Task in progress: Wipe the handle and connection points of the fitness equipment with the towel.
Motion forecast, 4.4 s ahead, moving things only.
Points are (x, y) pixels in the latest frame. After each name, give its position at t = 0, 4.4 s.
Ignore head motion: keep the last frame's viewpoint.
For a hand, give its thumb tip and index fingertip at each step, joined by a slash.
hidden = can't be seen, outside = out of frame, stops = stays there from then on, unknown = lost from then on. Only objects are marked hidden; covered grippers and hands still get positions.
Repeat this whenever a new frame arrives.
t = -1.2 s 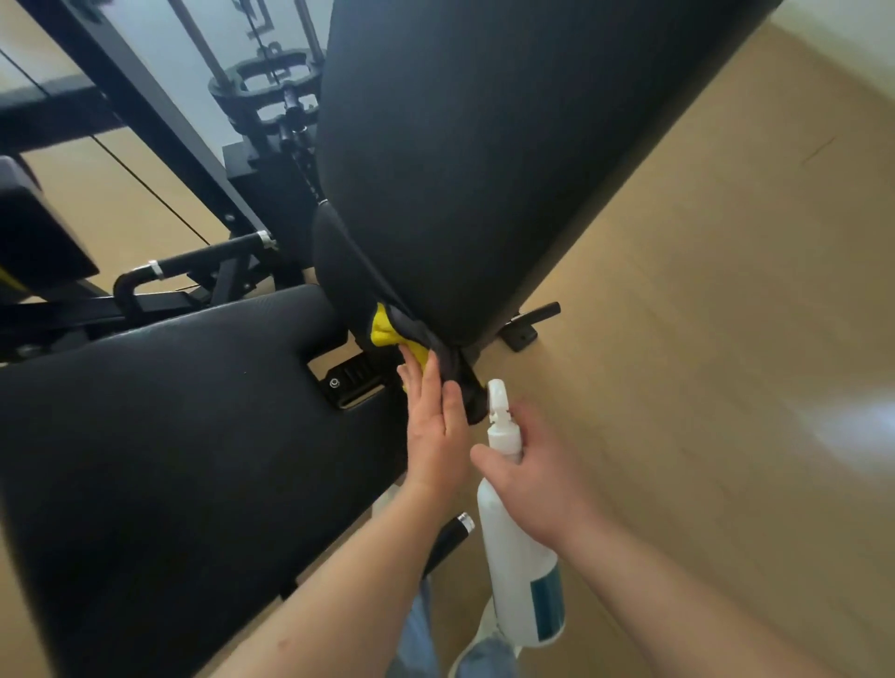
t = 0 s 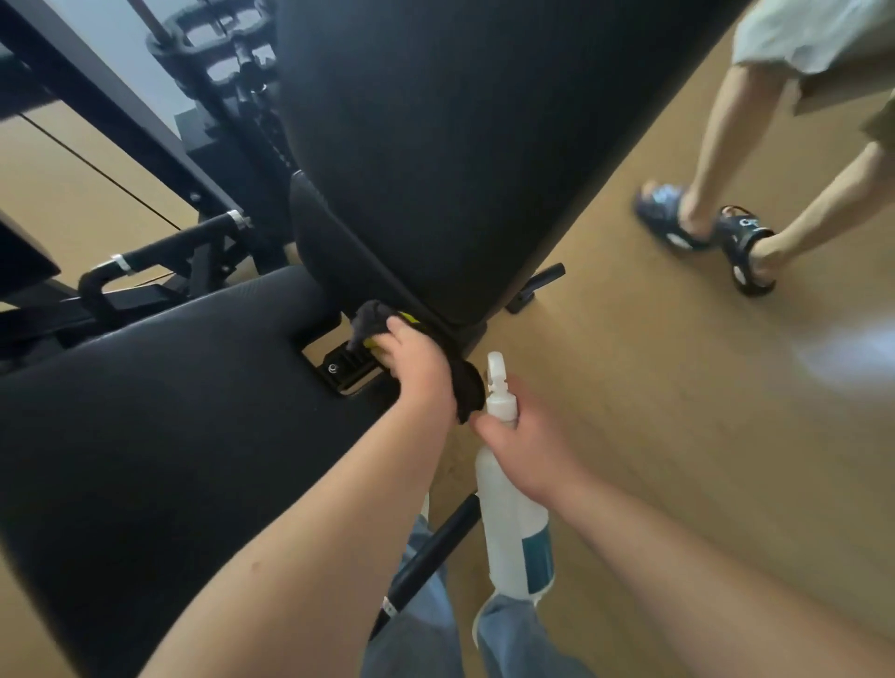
dark grey and yellow towel: (406, 335) (209, 212)
white spray bottle with teal label: (512, 500) (266, 278)
left hand: (383, 321)/(374, 333) (163, 206)/(192, 217)
right hand: (474, 413)/(481, 411) (164, 216)/(171, 200)

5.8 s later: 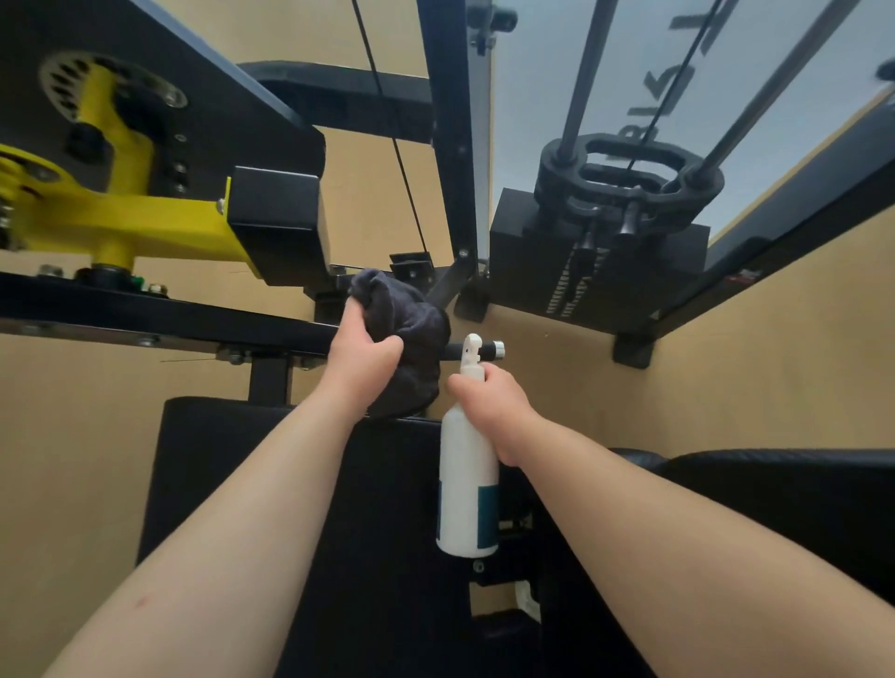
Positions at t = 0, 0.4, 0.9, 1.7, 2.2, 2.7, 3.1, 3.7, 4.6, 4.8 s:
dark grey and yellow towel: (406, 335) (407, 349) (479, 356) (499, 342) (425, 337) (503, 346) (435, 358) (402, 384) outside outside
white spray bottle with teal label: (470, 461) (472, 453) (487, 429) (488, 418) (483, 413) (488, 411) (479, 427) (480, 486) outside outside
left hand: (395, 341)/(367, 285) (396, 352)/(388, 286) (467, 363)/(461, 338) (505, 327)/(478, 338) (427, 328)/(401, 341) (508, 335)/(481, 344) (417, 355)/(434, 314) (387, 410)/(390, 364) outside outside
right hand: (454, 381)/(458, 380) (469, 372)/(482, 371) (509, 347)/(530, 341) (514, 340)/(534, 335) (501, 337)/(521, 330) (515, 337)/(532, 333) (492, 342)/(512, 331) (477, 368)/(497, 357) outside outside

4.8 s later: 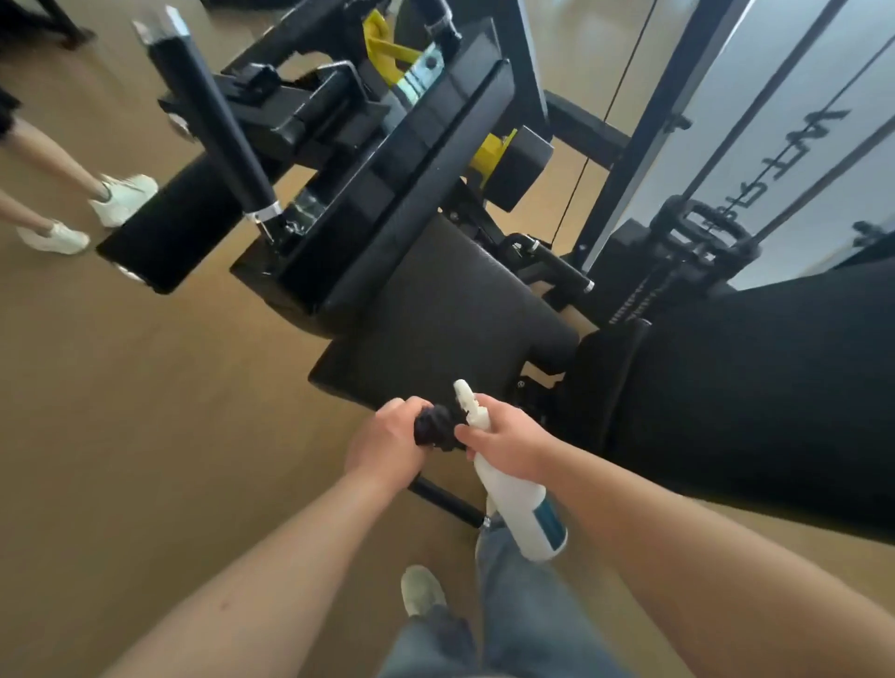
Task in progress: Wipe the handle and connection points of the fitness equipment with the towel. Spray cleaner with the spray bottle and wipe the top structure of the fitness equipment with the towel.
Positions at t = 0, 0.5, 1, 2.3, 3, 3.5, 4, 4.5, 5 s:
dark grey and yellow towel: (435, 426) (392, 489) (399, 490) (434, 488) (468, 508) (486, 497) (436, 494) (484, 508) (475, 465)
white spray bottle with teal label: (513, 486) (482, 572) (487, 586) (530, 610) (537, 590) (523, 546) (502, 548) (528, 542) (521, 536)
left hand: (428, 434)/(433, 418) (388, 504)/(393, 474) (392, 503)/(394, 471) (412, 498)/(435, 468) (469, 517)/(454, 488) (507, 509)/(483, 510) (413, 482)/(427, 464) (494, 516)/(490, 509) (480, 465)/(474, 452)
right hand: (457, 425)/(454, 403) (430, 522)/(431, 500) (444, 535)/(450, 533) (496, 544)/(501, 546) (515, 526)/(518, 524) (508, 486)/(515, 484) (488, 488)/(495, 485) (514, 486)/(517, 490) (495, 476)/(496, 465)

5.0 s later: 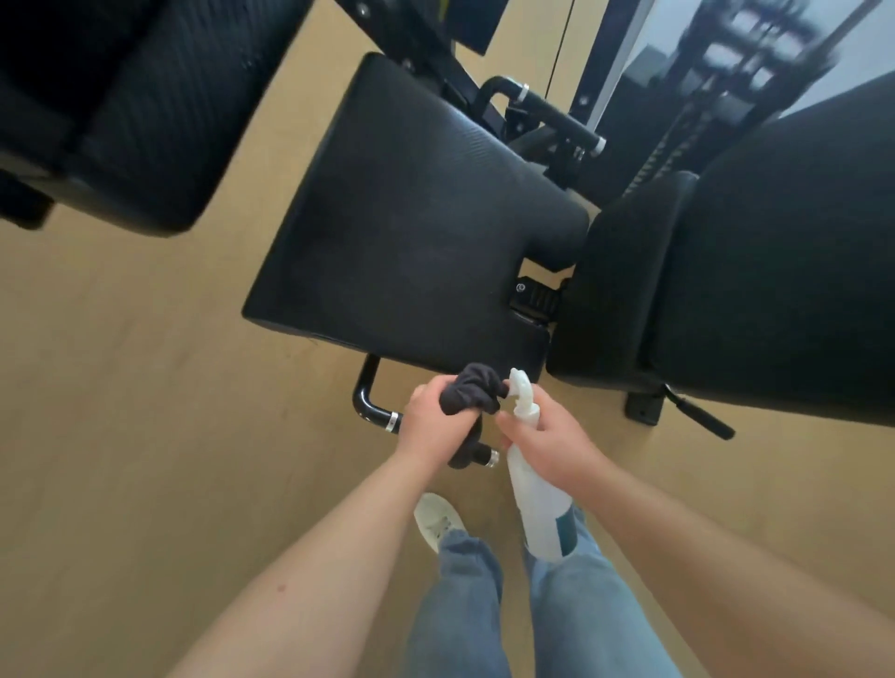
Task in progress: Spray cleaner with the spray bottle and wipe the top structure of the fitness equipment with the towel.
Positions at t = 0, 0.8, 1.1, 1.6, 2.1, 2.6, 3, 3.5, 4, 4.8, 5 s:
dark grey and yellow towel: (471, 398) (338, 326) (328, 291) (280, 264) (342, 204) (372, 124) (399, 62) outside outside (320, 205) (302, 246)
white spray bottle with teal label: (538, 482) (475, 415) (503, 279) (465, 246) (491, 161) (522, 77) outside outside outside (488, 184) (482, 243)
left hand: (477, 398)/(468, 382) (292, 286)/(304, 263) (212, 251)/(310, 262) (241, 190)/(326, 208) (236, 197)/(312, 157) (290, 112)/(370, 83) (323, 50)/(393, 31) outside outside (254, 192)/(300, 156) (235, 252)/(280, 206)
right hand: (497, 410)/(498, 396) (358, 310)/(350, 261) (358, 223)/(323, 186) (321, 200)/(294, 175) (366, 86)/(377, 88) outside outside outside outside (375, 133)/(368, 136) (369, 201)/(362, 204)

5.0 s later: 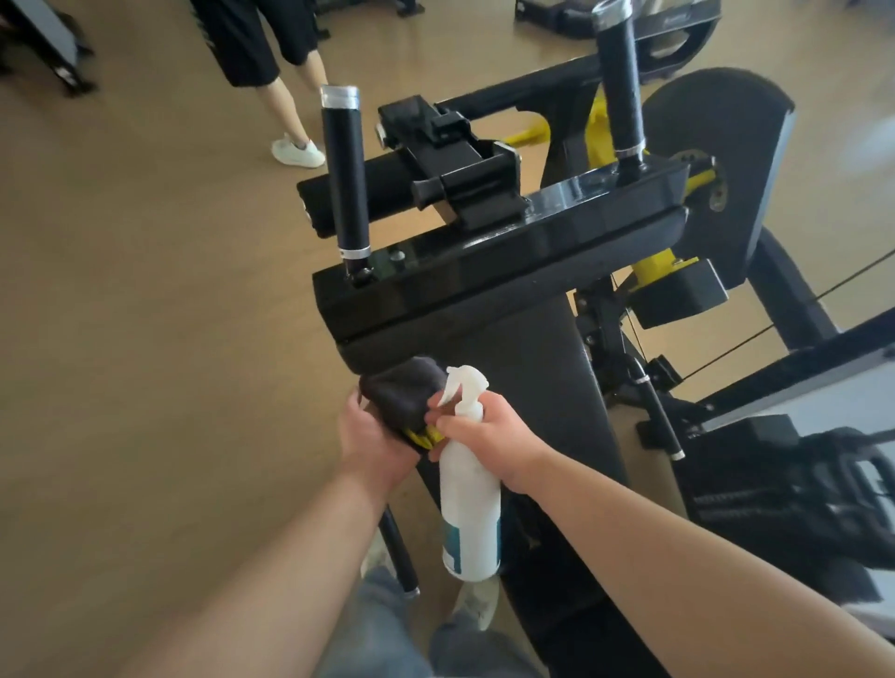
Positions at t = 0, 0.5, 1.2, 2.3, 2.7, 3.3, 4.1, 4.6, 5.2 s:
dark grey and yellow towel: (406, 397) (429, 400) (489, 375) (387, 308) (432, 268) (559, 239) (617, 231) (479, 294) (376, 368)
white spray bottle with teal label: (470, 486) (487, 461) (515, 457) (307, 506) (321, 476) (494, 410) (519, 408) (388, 462) (301, 499)
left hand: (375, 380)/(414, 370) (401, 389)/(436, 379) (538, 429)/(525, 373) (328, 472)/(332, 448) (346, 453)/(354, 441) (518, 401)/(513, 398) (543, 381)/(520, 328) (415, 418)/(410, 398) (329, 433)/(322, 423)
right hand: (438, 423)/(436, 419) (468, 390)/(469, 389) (486, 363)/(486, 349) (345, 338)/(393, 287) (398, 265)/(461, 238) (570, 215)/(618, 186) (615, 187)/(674, 181) (441, 304)/(494, 253) (424, 326)/(384, 336)

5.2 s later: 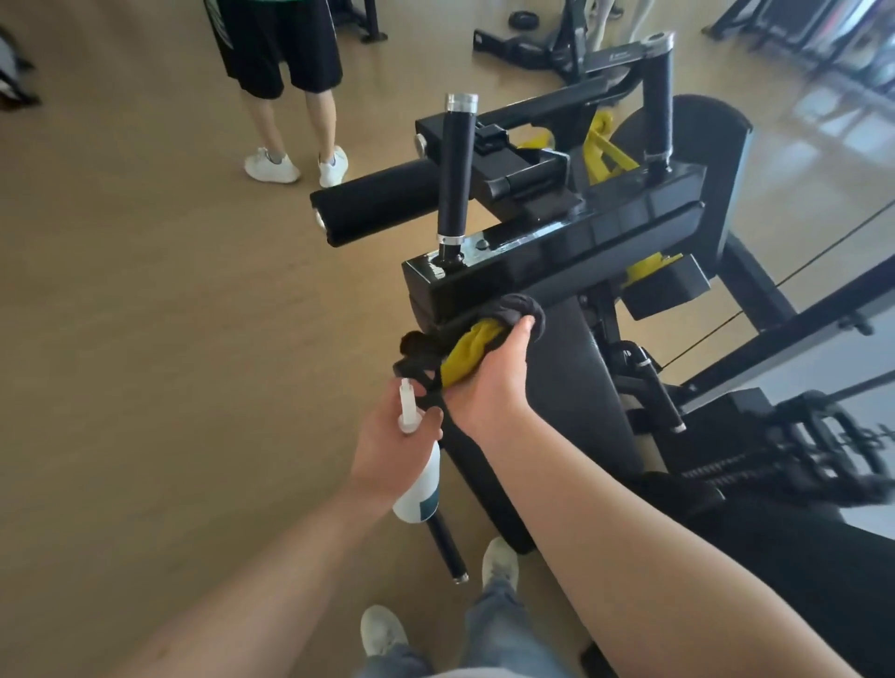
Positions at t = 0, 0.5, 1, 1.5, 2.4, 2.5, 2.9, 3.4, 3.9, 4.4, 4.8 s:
dark grey and yellow towel: (468, 344) (570, 282) (527, 281) (521, 288) (563, 275) (583, 265) (653, 230) (712, 206) (700, 212) (629, 249) (533, 304)
white spray bottle with teal label: (415, 466) (442, 445) (443, 446) (430, 451) (470, 435) (490, 421) (563, 381) (602, 356) (582, 365) (543, 388) (460, 429)
left hand: (434, 404)/(427, 395) (456, 391)/(453, 380) (459, 395)/(454, 386) (448, 404)/(445, 394) (494, 396)/(485, 388) (515, 384)/(507, 375) (589, 350)/(582, 335) (624, 326)/(620, 312) (596, 337)/(592, 324) (562, 354)/(553, 342) (479, 390)/(469, 387)
right hand: (517, 302)/(470, 316) (589, 233)/(583, 278) (519, 273)/(546, 210) (476, 262)/(542, 239) (551, 258)/(596, 257) (570, 248)/(615, 247) (629, 214)/(674, 199) (703, 191)/(724, 191) (684, 198)/(714, 198) (606, 245)/(642, 219) (514, 303)/(562, 277)

